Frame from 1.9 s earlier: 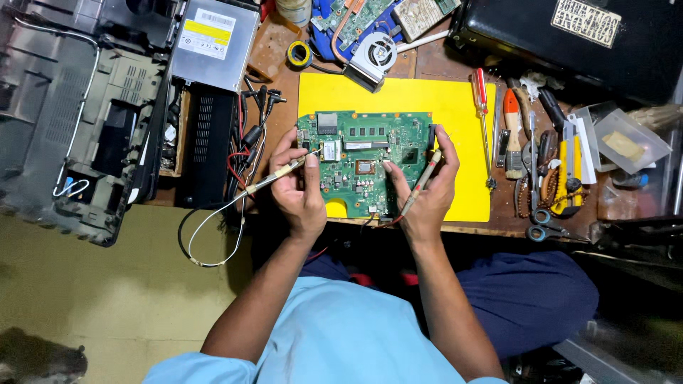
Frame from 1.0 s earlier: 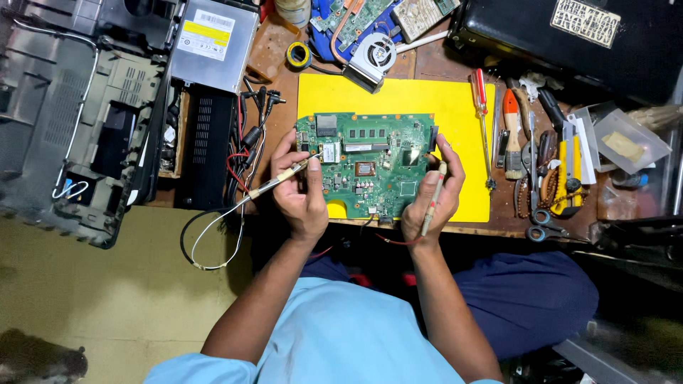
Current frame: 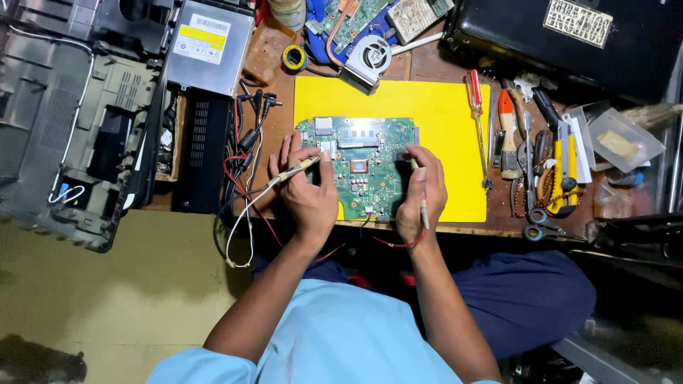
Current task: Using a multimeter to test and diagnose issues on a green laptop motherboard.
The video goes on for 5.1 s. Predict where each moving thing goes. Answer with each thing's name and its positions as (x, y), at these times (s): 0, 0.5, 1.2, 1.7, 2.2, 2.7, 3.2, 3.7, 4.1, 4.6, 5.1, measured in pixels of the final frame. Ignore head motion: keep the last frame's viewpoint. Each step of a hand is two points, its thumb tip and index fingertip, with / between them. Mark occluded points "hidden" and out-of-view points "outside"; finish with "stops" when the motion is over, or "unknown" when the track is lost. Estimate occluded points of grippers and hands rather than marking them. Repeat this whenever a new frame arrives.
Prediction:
black multimeter probe with taped handle: (296, 170) (339, 142) (359, 144) (372, 139) (375, 137) (371, 138) (344, 137) (351, 144) stops
red multimeter probe: (420, 192) (421, 170) (416, 173) (415, 173) (416, 175) (415, 174) (411, 174) (406, 175) stops
left hand: (326, 156)/(319, 153) (365, 147)/(361, 143) (380, 155)/(374, 150) (381, 152)/(376, 158) (385, 151)/(380, 156) (382, 151)/(381, 149) (366, 153)/(366, 146) (369, 156)/(370, 150) (370, 157)/(370, 151) (369, 149)/(371, 146) (372, 150)/(374, 146)
right hand: (425, 170)/(410, 147) (397, 158)/(401, 150) (394, 158)/(397, 157) (393, 159)/(396, 158) (392, 160)/(395, 160) (394, 158)/(395, 158) (386, 163)/(389, 160) (382, 164)/(386, 160) (380, 163)/(384, 160) (384, 160)/(387, 155) (382, 158)/(386, 155)

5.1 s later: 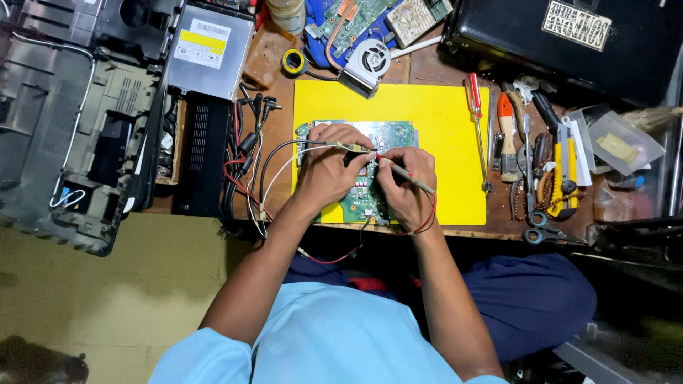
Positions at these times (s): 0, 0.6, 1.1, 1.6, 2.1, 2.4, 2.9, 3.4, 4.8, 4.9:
black multimeter probe with taped handle: (350, 147) (352, 140) (347, 144) (348, 142) (343, 142) (343, 142) (339, 154) (353, 167) (348, 163) (347, 164)
red multimeter probe: (404, 173) (405, 172) (406, 173) (405, 173) (403, 176) (403, 177) (434, 178) (425, 179) (475, 192) (477, 195)
left hand: (372, 153)/(373, 149) (371, 151)/(371, 148) (365, 154)/(366, 150) (367, 154)/(368, 151) (363, 156)/(361, 152) (363, 156)/(361, 153) (366, 160)/(364, 155) (377, 175)/(375, 169) (372, 169)/(370, 166) (371, 169)/(369, 165)
right hand: (382, 160)/(386, 157) (381, 160)/(385, 158) (378, 161)/(382, 157) (379, 160)/(382, 157) (376, 165)/(380, 162) (376, 166)/(380, 162) (407, 163)/(407, 162) (396, 171)/(396, 172) (452, 170)/(454, 169) (453, 174)/(455, 174)

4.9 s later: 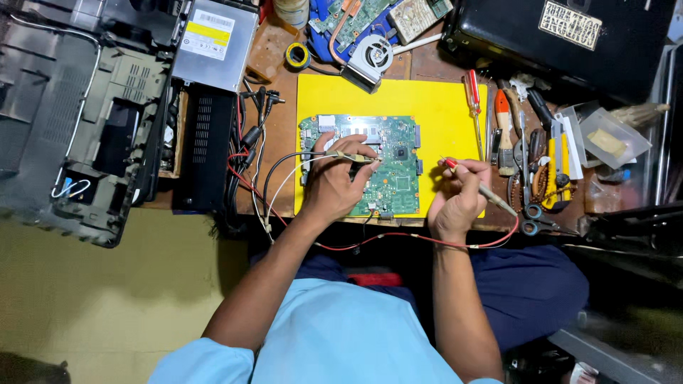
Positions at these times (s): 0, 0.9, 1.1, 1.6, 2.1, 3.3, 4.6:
black multimeter probe with taped handle: (353, 157) (397, 145) (396, 145) (395, 145) (394, 145) (287, 148) (283, 158)
red multimeter probe: (480, 187) (441, 187) (440, 187) (440, 186) (438, 186) (463, 188) (460, 198)
left hand: (377, 162)/(375, 158) (406, 158)/(405, 155) (406, 157)/(405, 155) (406, 157)/(405, 156) (404, 160)/(403, 155) (323, 133)/(317, 132) (319, 142)/(314, 139)
right hand: (457, 167)/(458, 167) (424, 169)/(426, 166) (423, 167)/(424, 166) (421, 167)/(423, 166) (420, 167)/(421, 167) (455, 166)/(449, 158) (435, 174)/(446, 162)

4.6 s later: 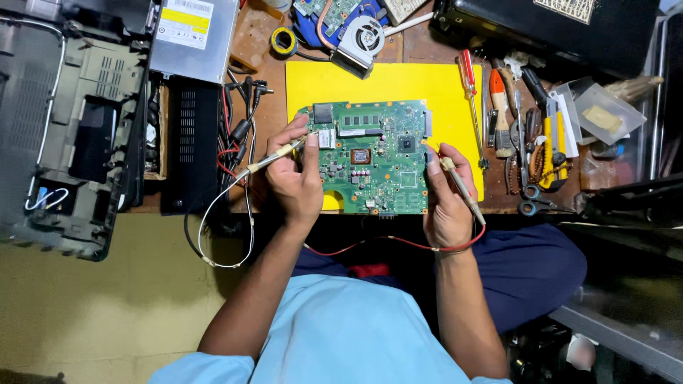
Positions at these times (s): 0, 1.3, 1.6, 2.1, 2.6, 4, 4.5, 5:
green laptop motherboard: (364, 156) (365, 155) (368, 155) (396, 145) (389, 167) (380, 158) stops
black multimeter probe with taped handle: (277, 155) (268, 157) (263, 159) (240, 150) (256, 139) (290, 138) (286, 140) (295, 138)
red multimeter probe: (460, 186) (464, 191) (465, 191) (495, 196) (498, 180) (413, 195) stops
left hand: (315, 136)/(308, 132) (303, 139)/(295, 134) (297, 139)/(290, 134) (262, 128)/(266, 125) (278, 121)/(278, 116) (325, 129)/(317, 123) (319, 128)/(313, 123) (329, 127)/(322, 124)
right hand: (434, 162)/(445, 150) (433, 171)/(448, 154) (435, 170)/(450, 154) (473, 164)/(491, 154) (460, 190)/(496, 143) (409, 170)/(410, 156) (405, 172)/(410, 159) (403, 168)/(410, 157)

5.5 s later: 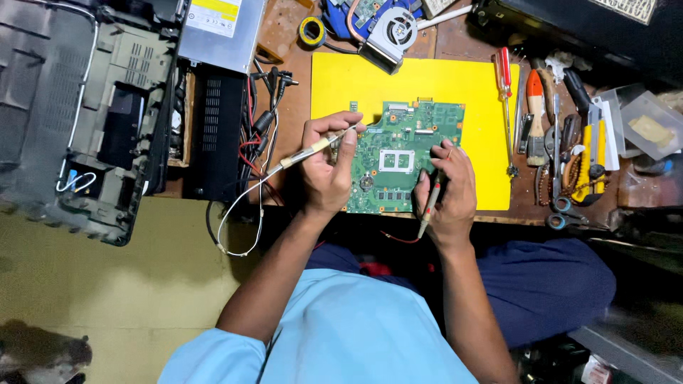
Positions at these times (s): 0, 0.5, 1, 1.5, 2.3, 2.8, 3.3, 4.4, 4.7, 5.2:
black multimeter probe with taped handle: (317, 147) (320, 162) (320, 168) (326, 180) (337, 183) (339, 185) (341, 184) (341, 182) (341, 183) (332, 174)
red multimeter probe: (431, 202) (439, 224) (393, 210) (394, 209) (395, 207) (395, 208) (394, 207) (394, 205) (393, 205) (401, 199)
left hand: (353, 131)/(346, 129) (361, 150)/(353, 145) (358, 150)/(351, 147) (360, 164)/(353, 166) (367, 167)/(361, 170) (368, 167)/(362, 172) (368, 167)/(363, 172) (368, 164)/(362, 168) (367, 165)/(362, 170) (362, 156)/(356, 156)
right hand: (424, 171)/(433, 160) (433, 196)/(432, 171) (376, 183)/(383, 180) (375, 181)/(383, 181) (376, 181)/(383, 181) (375, 181)/(382, 180) (375, 181)/(381, 179) (373, 178)/(381, 178) (373, 178)/(380, 178) (382, 172)/(391, 170)

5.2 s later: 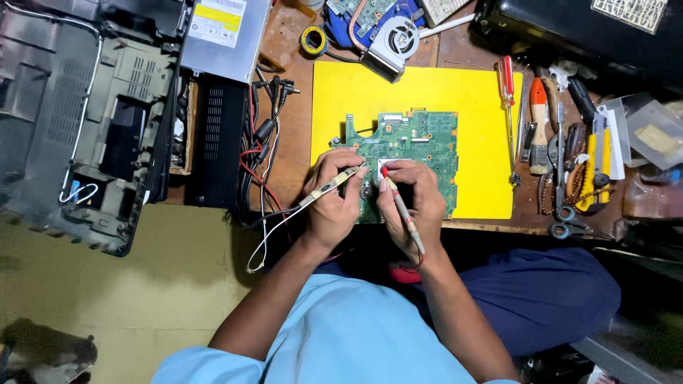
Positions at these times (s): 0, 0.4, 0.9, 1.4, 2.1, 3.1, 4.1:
black multimeter probe with taped handle: (333, 183) (321, 160) (337, 165) stops
left hand: (363, 166)/(357, 165) (352, 148)/(342, 147) (365, 157)/(359, 160) stops
right hand: (384, 181)/(392, 179) (380, 169)/(387, 166) (375, 176)/(385, 176) stops

